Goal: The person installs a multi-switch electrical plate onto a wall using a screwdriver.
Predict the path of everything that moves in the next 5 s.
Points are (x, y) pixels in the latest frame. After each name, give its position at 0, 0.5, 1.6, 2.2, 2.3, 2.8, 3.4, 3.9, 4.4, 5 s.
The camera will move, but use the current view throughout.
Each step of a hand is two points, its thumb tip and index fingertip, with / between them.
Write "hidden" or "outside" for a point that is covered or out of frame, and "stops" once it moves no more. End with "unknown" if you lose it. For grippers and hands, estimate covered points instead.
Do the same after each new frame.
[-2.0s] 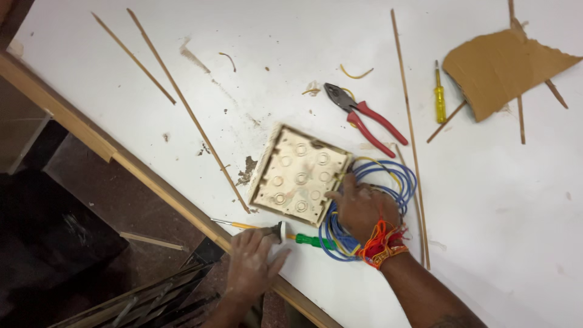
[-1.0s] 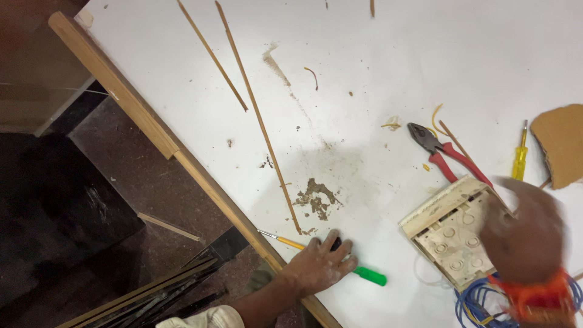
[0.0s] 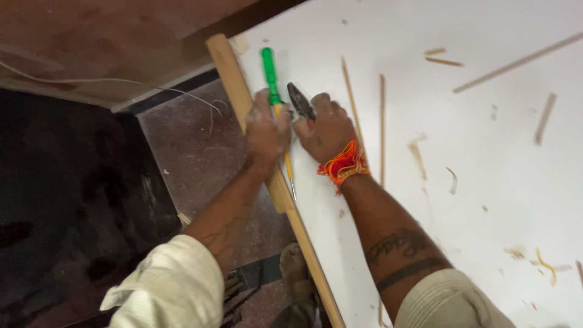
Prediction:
red-handled pliers: (303, 105) (271, 115) stops
green-handled screwdriver with yellow shaft: (278, 114) (283, 120) (256, 116) (248, 121) (243, 118) (234, 120) (250, 131) (250, 131) (250, 131) (249, 123)
left hand: (286, 107)/(270, 91) (289, 116)/(274, 104) (271, 106)/(242, 104) (235, 98)/(229, 102) (227, 90)/(224, 97) (238, 95)/(236, 99) (267, 193)/(265, 193) (267, 201)/(255, 195) (261, 209)/(249, 203) (246, 110)/(237, 104)
right hand: (300, 118)/(317, 102) (305, 102)/(310, 104) (269, 107)/(279, 105) (323, 193)/(312, 190) (321, 184)/(317, 181) (322, 181)/(310, 178) (329, 175)/(322, 146) (321, 201)/(311, 192) (307, 217)/(298, 203) (259, 125)/(258, 116)

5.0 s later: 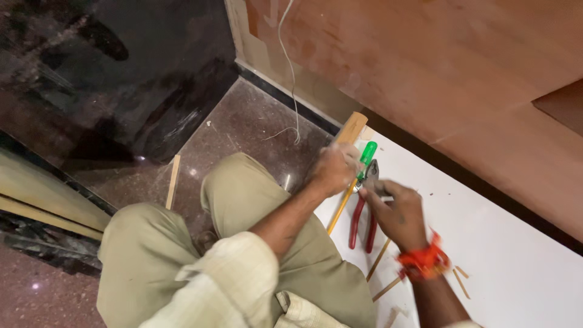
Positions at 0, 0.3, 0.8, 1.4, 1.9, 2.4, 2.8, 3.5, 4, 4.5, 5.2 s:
green-handled screwdriver with yellow shaft: (353, 185) (351, 183) (356, 175) (415, 139) (338, 118) outside (331, 19) (365, 47) outside outside outside
left hand: (364, 177)/(359, 167) (353, 160)/(347, 148) (345, 182)/(345, 175) (326, 102)/(334, 100) (291, 28)/(318, 24) outside (336, 12)/(336, 20) (359, 76)/(380, 72) outside outside outside
right hand: (365, 195)/(368, 189) (352, 161)/(360, 156) (365, 161)/(362, 151) (463, 148)/(452, 151) (364, 170)/(361, 164) (361, 136)/(369, 120) (394, 25)/outside (405, 91)/(384, 126) outside outside outside

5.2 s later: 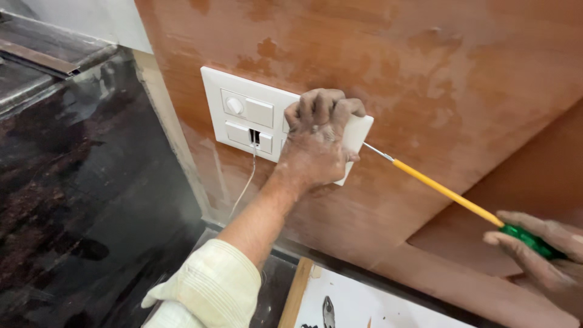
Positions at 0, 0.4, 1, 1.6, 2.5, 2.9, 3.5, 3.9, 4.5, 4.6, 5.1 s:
green-handled screwdriver with yellow shaft: (460, 200) (459, 197) (487, 214) (460, 198) (486, 191) (491, 202) (488, 194) (483, 204) (454, 266) (436, 291) hidden
white switchboard cover plate: (281, 125) (280, 123) (280, 122) (279, 122) (282, 125) (283, 124) (281, 124) (281, 125) (242, 255) (250, 275) outside
left hand: (358, 156)/(362, 110) (367, 156)/(362, 106) (367, 157)/(364, 109) (365, 154)/(364, 107) (370, 155)/(365, 108) (368, 154)/(366, 108) (370, 156)/(370, 110) (370, 149)/(370, 107) (342, 277)/(322, 284) (335, 292)/(319, 298) (280, 297)/(271, 295)
right hand: (494, 247)/(503, 216) (502, 236)/(507, 211) (527, 245)/(536, 233) (501, 231)/(510, 212) (449, 182)/(461, 182) (380, 155)/(415, 174) (368, 149)/(398, 168) (366, 150)/(387, 164) (340, 231)/(369, 237) (350, 242)/(361, 242) (397, 261)/(398, 278)

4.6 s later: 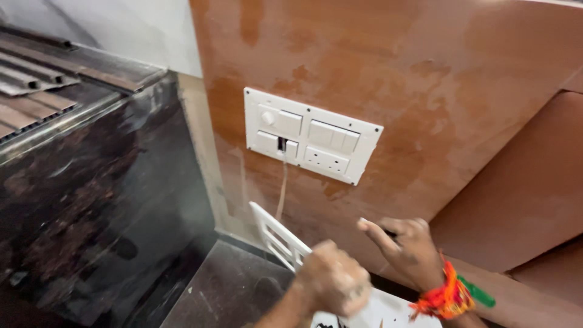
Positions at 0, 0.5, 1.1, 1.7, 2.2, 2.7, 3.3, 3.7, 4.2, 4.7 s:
green-handled screwdriver with yellow shaft: (437, 266) hidden hidden outside (294, 263) (315, 274) (230, 249) (140, 257) (124, 265) (242, 241)
white switchboard cover plate: (287, 244) (342, 295) (338, 311) (328, 312) (328, 312) (328, 312) (327, 308) (329, 313) stops
thin white wire: (281, 196) (281, 196) (281, 196) (281, 196) (281, 196) (334, 212) (278, 213) (161, 206) (202, 221) (226, 191)
left hand: (352, 270)/(338, 274) (302, 279)/(295, 277) (269, 307)/(265, 300) outside/(390, 311) (313, 286)/(317, 295) (319, 289)/(324, 287) (211, 256)/(243, 267) (122, 239)/(151, 248) (163, 252)/(139, 252) (236, 272)/(247, 275)
right hand: (364, 227)/(373, 230) (404, 248)/(405, 265) (450, 288)/(449, 301) (431, 279)/(409, 300) (326, 262)/(318, 249) (325, 247)/(323, 242) outside/(282, 320) (334, 270)/(330, 279) (259, 274)/(269, 255) (242, 275)/(237, 266)

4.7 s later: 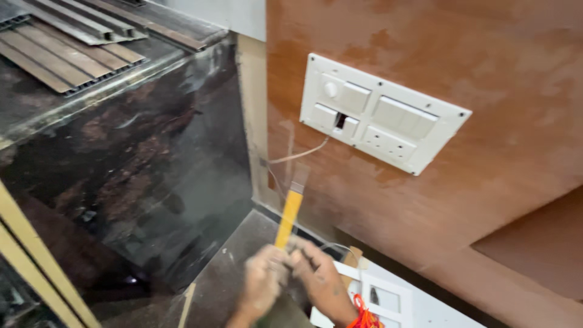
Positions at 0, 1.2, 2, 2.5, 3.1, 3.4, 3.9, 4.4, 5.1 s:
green-handled screwdriver with yellow shaft: (288, 223) (351, 255) (360, 254) (371, 223) (423, 218) (424, 213) (424, 210) (436, 220) (520, 211)
left hand: (279, 254)/(289, 258) (323, 255)/(323, 240) (327, 274)/(325, 257) (358, 258)/(359, 267) (423, 234)/(429, 259) (425, 234)/(433, 253) (427, 235)/(434, 252) outside/(453, 241) (494, 258)/(502, 232)
right hand: (289, 260)/(282, 249) (364, 265)/(359, 250) (366, 263)/(356, 246) (370, 212)/(385, 199) (451, 162)/(429, 153) (452, 158)/(427, 149) (451, 158)/(426, 148) (457, 150)/(429, 137) outside/(452, 326)

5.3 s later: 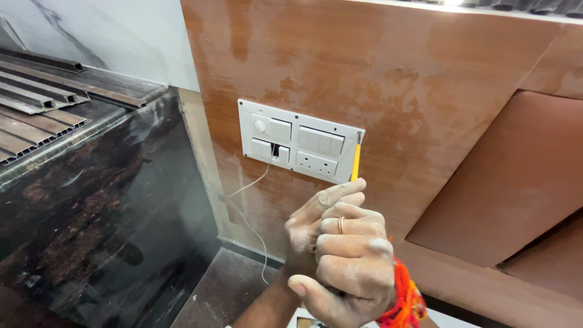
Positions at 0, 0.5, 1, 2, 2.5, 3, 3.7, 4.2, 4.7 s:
green-handled screwdriver with yellow shaft: (353, 182) (352, 174) (345, 177) (334, 197) (347, 183) (345, 198) (340, 207) (357, 209) (347, 187)
left hand: (353, 219)/(355, 197) (354, 216)/(351, 200) (348, 210)/(345, 202) (351, 214)/(347, 197) (354, 210)/(357, 189) (351, 204)/(350, 188) (343, 231)/(347, 213) (363, 216)/(369, 198) (358, 212)/(362, 198)
right hand: (295, 283)/(343, 279) (287, 254)/(304, 255) (267, 288)/(310, 279) (318, 272)/(315, 260) (285, 258)/(321, 268) (293, 264)/(312, 276) (266, 292)/(304, 308) (335, 271)/(331, 282) (259, 276)/(308, 275)

